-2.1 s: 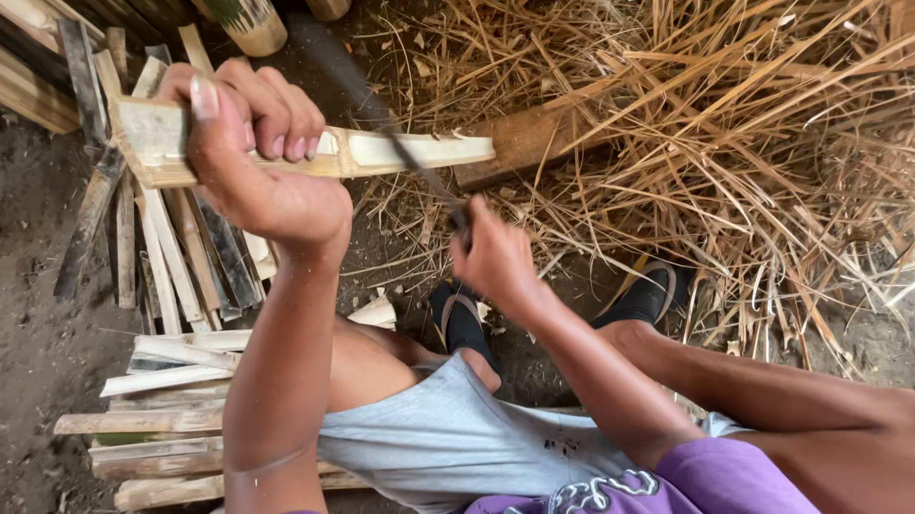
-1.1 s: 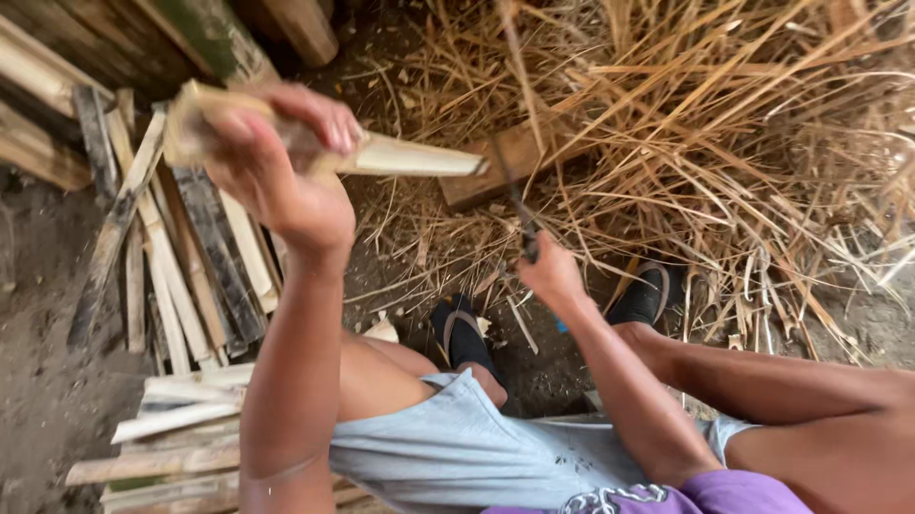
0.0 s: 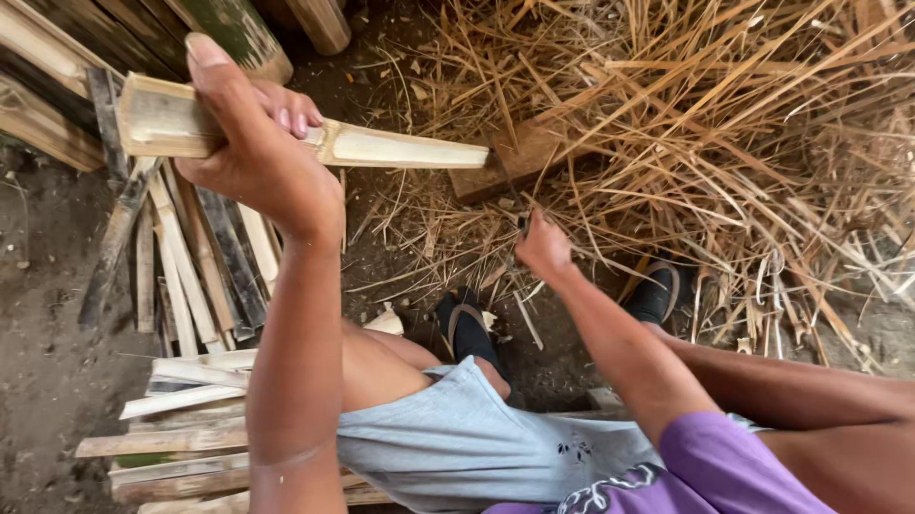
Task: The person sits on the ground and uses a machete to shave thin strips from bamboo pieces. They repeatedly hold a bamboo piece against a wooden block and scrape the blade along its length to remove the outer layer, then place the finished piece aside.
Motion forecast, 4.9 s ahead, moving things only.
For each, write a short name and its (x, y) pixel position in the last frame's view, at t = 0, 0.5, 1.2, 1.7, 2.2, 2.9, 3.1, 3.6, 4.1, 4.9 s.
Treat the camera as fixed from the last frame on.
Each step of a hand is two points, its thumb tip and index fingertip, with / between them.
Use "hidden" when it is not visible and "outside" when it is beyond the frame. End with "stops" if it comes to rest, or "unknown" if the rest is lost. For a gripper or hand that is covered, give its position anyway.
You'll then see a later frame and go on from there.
machete: (509, 183) (436, 171) (518, 200) (496, 157) (473, 153) (461, 138) (469, 149) (496, 179) (471, 179) (261, 391)
wide bamboo slat with brownish back: (326, 143) (338, 159) (327, 161) (379, 123) (357, 116) (301, 93) (359, 135) (357, 126) (341, 124) outside
left hand: (208, 63)/(257, 111) (256, 93)/(279, 137) (254, 86)/(276, 135) (385, 77)/(321, 32) (341, 35)/(323, 43) (374, 58)/(324, 43) (347, 46)/(303, 24) (323, 31)/(312, 25) (394, 93)/(393, 116) (266, 447)/(225, 488)
right hand: (511, 238)/(530, 208) (479, 259)/(493, 243) (529, 253)/(538, 220) (529, 254)/(543, 250) (514, 240)/(520, 233) (496, 241)/(507, 233) (494, 233)/(503, 221) (516, 239)/(534, 216) (480, 242)/(492, 242) (324, 397)/(320, 381)

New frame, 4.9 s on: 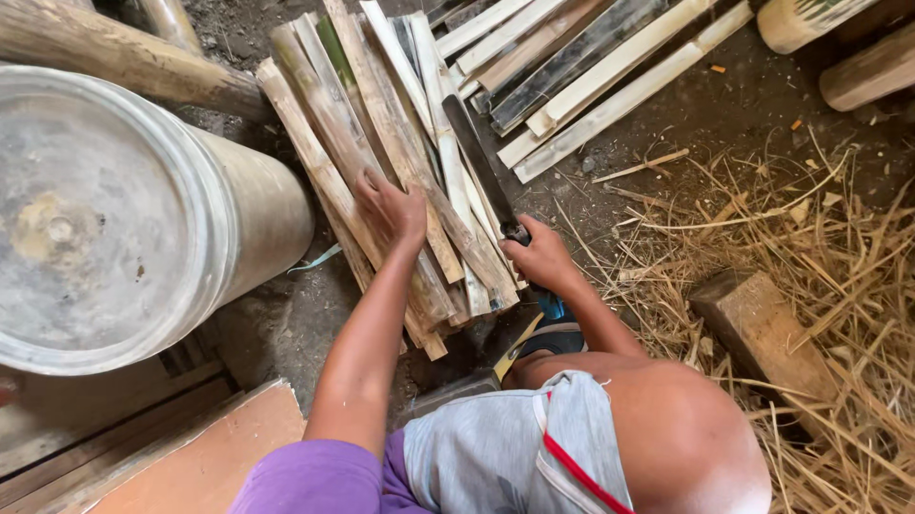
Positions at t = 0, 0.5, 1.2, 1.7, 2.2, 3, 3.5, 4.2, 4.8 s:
machete: (483, 171) (596, 180) (630, 186) (835, 244) (839, 342) (896, 364) (870, 330) outside (893, 306)
wide bamboo slat with brownish back: (360, 168) (392, 149) stops
pale bamboo slat: (636, 90) (636, 90) (651, 111) (765, 178) outside outside outside outside outside
left hand: (407, 184)/(359, 161) (536, 176)/(532, 159) (577, 180)/(576, 171) unknown
right hand: (503, 244)/(506, 227) (573, 241)/(580, 243) (607, 251)/(618, 253) (733, 316)/(742, 323) (754, 382)/(759, 390) (766, 364)/(772, 374) (753, 413)/(773, 418) (806, 432)/(839, 442) (773, 408)/(796, 411)

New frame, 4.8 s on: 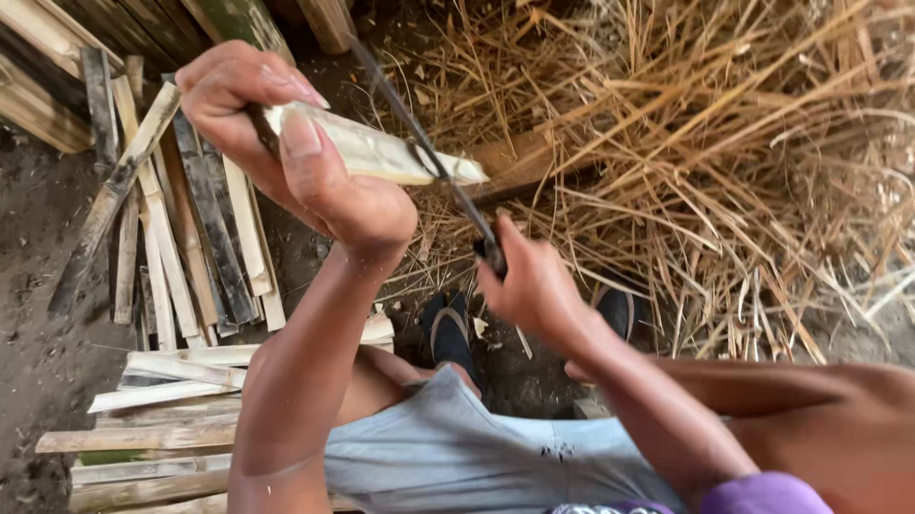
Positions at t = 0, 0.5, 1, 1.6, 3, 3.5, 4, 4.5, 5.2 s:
machete: (432, 157) (450, 161) (424, 162) (496, 187) (412, 160) (416, 162) (560, 173) (464, 145) (441, 147)
pale bamboo slat: (375, 150) (335, 132) (323, 127) (390, 158) (358, 159) (342, 143) (338, 111) (393, 151) (378, 147)
left hand: (304, 121)/(289, 95) (198, 80)/(204, 61) (158, 65)/(165, 40) (296, 109)/(294, 88) (249, 114)/(270, 93) (197, 93)/(230, 91) (163, 54)/(236, 18) (318, 103)/(377, 138) (206, 70)/(302, 104)
right hand: (494, 260)/(507, 240) (495, 247)/(508, 215) (483, 246)/(498, 217) (516, 264)/(527, 254) (484, 257)/(494, 232) (486, 245)/(496, 216) (547, 237)/(559, 230) (510, 264)/(523, 252) (476, 252)/(488, 235)

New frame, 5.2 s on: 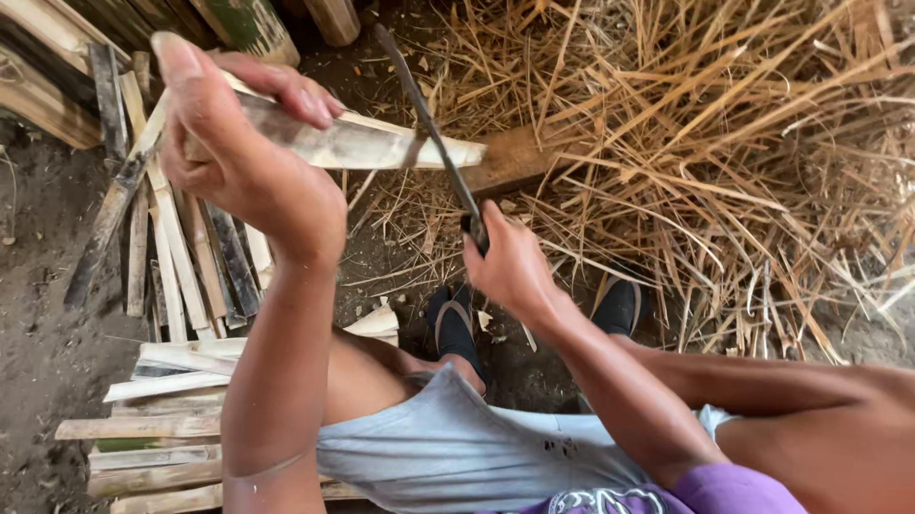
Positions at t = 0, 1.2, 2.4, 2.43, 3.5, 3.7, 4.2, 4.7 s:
machete: (436, 140) (513, 183) (509, 178) (509, 173) (457, 126) (439, 132) (476, 153) (501, 170)
pale bamboo slat: (357, 141) (332, 131) (350, 120) (349, 119) (387, 101) (369, 101) (356, 90) (351, 84)
left hand: (176, 68)/(280, 99) (204, 33)/(243, 59) (237, 33)/(275, 68) (234, 30)/(277, 70) (360, 55)/(317, 41) (343, 47)/(307, 46) (311, 37)/outside (289, 26)/outside
right hand: (473, 245)/(485, 228) (523, 235)/(536, 223) (522, 240)/(534, 214) (525, 241)/(536, 216) (491, 242)/(505, 227) (487, 239)/(499, 226) (500, 230)/(517, 199) (522, 230)/(532, 206)

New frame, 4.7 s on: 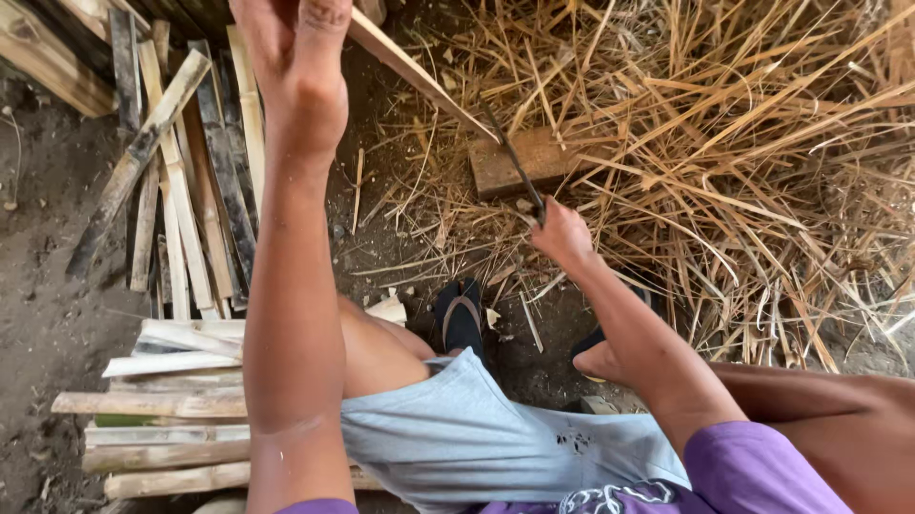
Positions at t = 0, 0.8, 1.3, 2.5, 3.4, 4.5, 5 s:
machete: (515, 164) (502, 114) (505, 147) (516, 160) (623, 157) (477, 146) (492, 154)
pale bamboo slat: (393, 57) (398, 25) (433, 72) (425, 52) (489, 196) (412, 116) (396, 109)
left hand: outside (433, 1)/(400, 7) outside outside (505, 123)/(508, 116) (272, 46)/(317, 78) (238, 29)/(297, 69)
right hand: (533, 224)/(544, 201) (513, 217)/(523, 208) (526, 229)/(529, 214) (532, 227)/(544, 206) (586, 226)/(602, 224) (497, 237)/(508, 228) (510, 229)/(520, 217)

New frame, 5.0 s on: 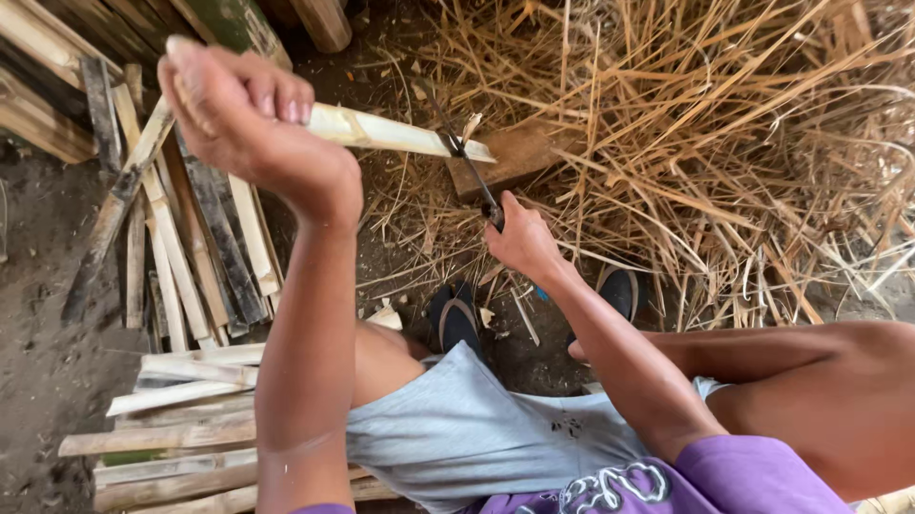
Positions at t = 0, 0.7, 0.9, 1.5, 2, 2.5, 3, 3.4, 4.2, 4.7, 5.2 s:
machete: (465, 160) (442, 176) (502, 194) (441, 164) (414, 160) (461, 169) (551, 187) (427, 139) (518, 184) (497, 176) (518, 184)
pale bamboo slat: (350, 127) (344, 136) (352, 149) (357, 154) (333, 148) (346, 133) (359, 99) (394, 128) (351, 125) (368, 137) (341, 136)
left hand: (184, 65)/(249, 98) (166, 73)/(238, 115) (179, 84)/(240, 116) (216, 92)/(258, 123) (163, 75)/(212, 102) (193, 67)/(242, 88) (216, 68)/(291, 55) (296, 64)/(336, 106) (219, 38)/(268, 104) (264, 55)/(303, 111) (208, 56)/(251, 111)
right hand: (489, 232)/(498, 219) (493, 242)/(499, 228) (506, 240)/(521, 229) (476, 256)/(481, 240) (464, 233)/(479, 197) (503, 233)/(515, 207) (550, 246)/(567, 221) (487, 246)/(500, 233) (532, 244)/(545, 223) (517, 239)/(531, 210) (528, 244)/(539, 227)

